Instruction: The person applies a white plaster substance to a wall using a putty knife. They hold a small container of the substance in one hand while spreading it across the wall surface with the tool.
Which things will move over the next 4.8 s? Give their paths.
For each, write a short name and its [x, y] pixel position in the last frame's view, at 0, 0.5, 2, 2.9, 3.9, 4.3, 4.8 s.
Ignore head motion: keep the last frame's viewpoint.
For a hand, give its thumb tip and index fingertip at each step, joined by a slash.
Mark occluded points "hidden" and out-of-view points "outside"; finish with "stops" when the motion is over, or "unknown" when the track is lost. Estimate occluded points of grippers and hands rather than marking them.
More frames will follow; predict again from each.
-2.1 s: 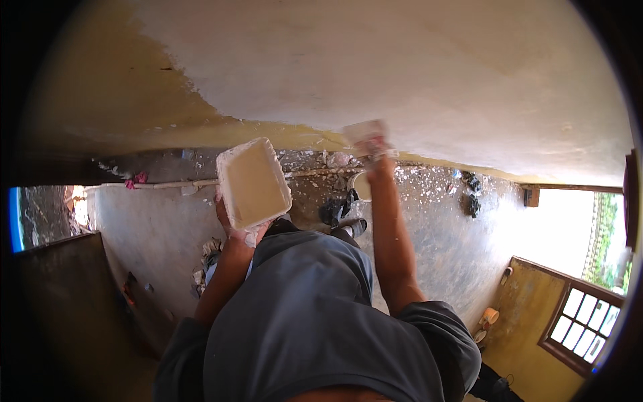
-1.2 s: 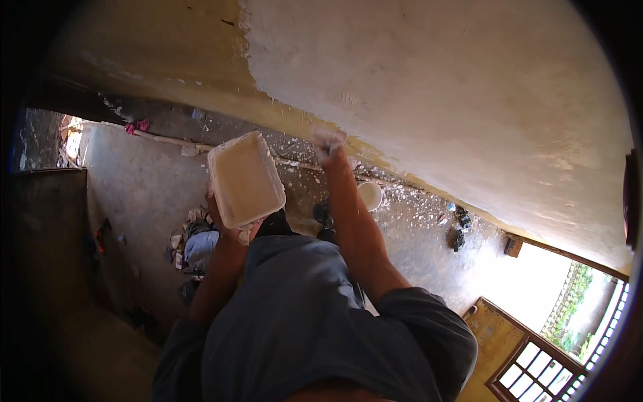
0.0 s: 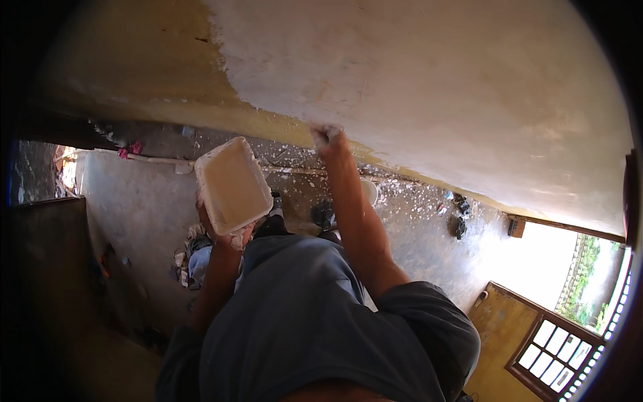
rectangular plastic plaster tub: [233, 185] [229, 187] [219, 194] [212, 200] [238, 184] [281, 175] [304, 163]
red plaster-covered putty knife: [325, 132] [338, 139] [338, 99] [317, 120] [259, 152] [294, 156] [308, 151]
left hand: [197, 196]/[222, 171] [195, 199]/[218, 174] [185, 206]/[207, 181] [181, 213]/[199, 189] [207, 188]/[226, 165] [253, 162]/[279, 140] [276, 151]/[299, 140]
right hand: [329, 117]/[321, 114] [333, 138]/[339, 135] [333, 95]/[346, 95] [316, 116]/[315, 115] [274, 143]/[279, 131] [313, 151]/[315, 139] [319, 146]/[325, 135]

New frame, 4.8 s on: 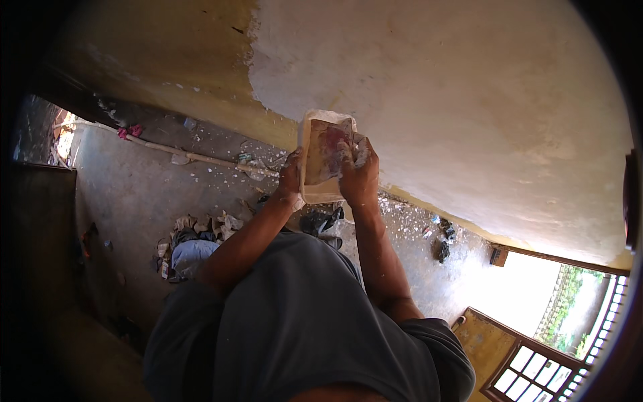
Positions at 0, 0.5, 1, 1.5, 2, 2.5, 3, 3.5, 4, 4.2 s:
rectangular plastic plaster tub: [321, 161] [285, 149] [272, 148] [270, 145] [267, 146] [264, 145] [270, 148] stops
red plaster-covered putty knife: [330, 150] [339, 136] [442, 27] hidden hidden hidden hidden hidden hidden hidden
left hand: [298, 144]/[319, 140] [253, 140]/[274, 127] [239, 146]/[261, 130] [239, 139]/[259, 126] [228, 159]/[253, 133] [226, 160]/[247, 136] [233, 167]/[253, 139] [229, 164]/[253, 138] stops
right hand: [341, 146]/[347, 138] [356, 151]/[359, 129] [489, 60]/[501, 40] unknown

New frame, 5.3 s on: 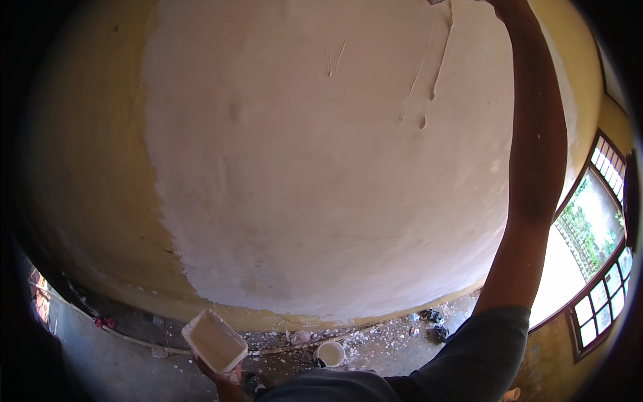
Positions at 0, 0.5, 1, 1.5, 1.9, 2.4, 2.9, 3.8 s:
red plaster-covered putty knife: [438, 2] [345, 25] [295, 77] [327, 151] [353, 66] [379, 44] [335, 155] [432, 46]
right hand: outside [345, 12]/[366, 20] [325, 47]/[328, 42] [349, 145]/[361, 140] [380, 55]/[383, 47] [409, 41]/[420, 42] [358, 153]/[366, 148] [441, 9]/[455, 22]

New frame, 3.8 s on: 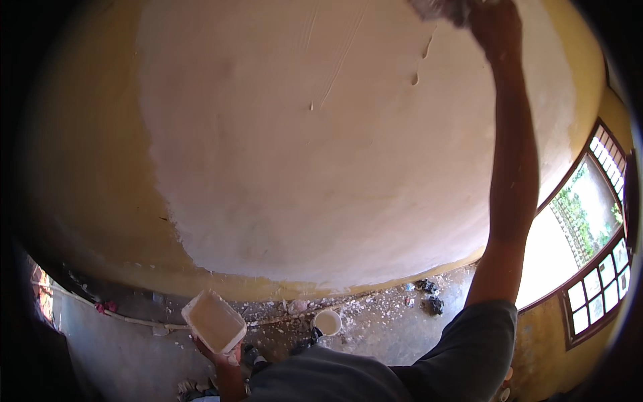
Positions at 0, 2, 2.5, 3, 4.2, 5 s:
rectangular plastic plaster tub: [214, 322] hidden hidden [252, 320] [241, 316] [249, 321]
red plaster-covered putty knife: [437, 10] [478, 3] [468, 37] [552, 43] [220, 105] [480, 94]
right hand: outside outside/[501, 6] [502, 23]/[503, 32] [561, 53]/[551, 53] [232, 143]/[245, 135] [491, 106]/[490, 110]

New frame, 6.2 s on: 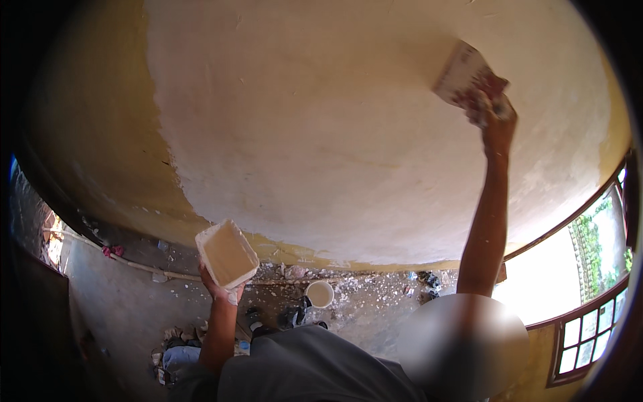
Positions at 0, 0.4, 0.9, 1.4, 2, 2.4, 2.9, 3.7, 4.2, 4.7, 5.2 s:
red plaster-covered putty knife: [468, 78] [382, 32] [325, 63] [495, 52] outside [242, 68] outside outside [303, 25] [272, 35] [282, 116]
left hand: [199, 257]/[219, 238] [206, 259]/[227, 245] [203, 262]/[222, 247] [210, 255]/[232, 242] [204, 262]/[222, 249] stops
right hand: [479, 91]/[478, 90] [401, 46]/[399, 39] [335, 71]/[351, 75] [506, 68]/[512, 61] outside [260, 55]/[250, 48] outside outside [320, 11]/[323, 11] [286, 13]/[292, 1] [301, 106]/[295, 94]

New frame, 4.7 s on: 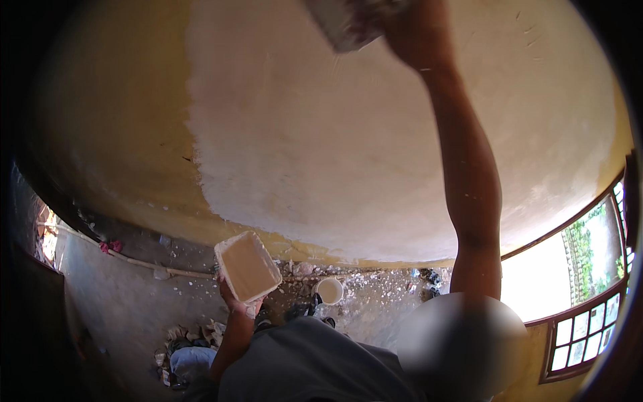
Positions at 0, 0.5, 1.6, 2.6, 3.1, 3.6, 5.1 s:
rectangular plastic plaster tub: [248, 267] [252, 266] [256, 268] [256, 267] [256, 268] [258, 268] [266, 269]
red plaster-covered putty knife: [350, 20] [339, 117] [375, 134] [427, 113] [464, 104] [485, 81] outside
left hand: [219, 272]/[238, 258] [223, 271]/[242, 257] [227, 268]/[247, 255] [225, 270]/[247, 256] [224, 270]/[245, 255] [227, 272]/[247, 256] [234, 269]/[258, 251]
right hand: outside [363, 109]/[356, 94] [396, 135]/[392, 125] [456, 117]/[454, 105] [480, 112]/[481, 106] [505, 84]/[508, 88] outside

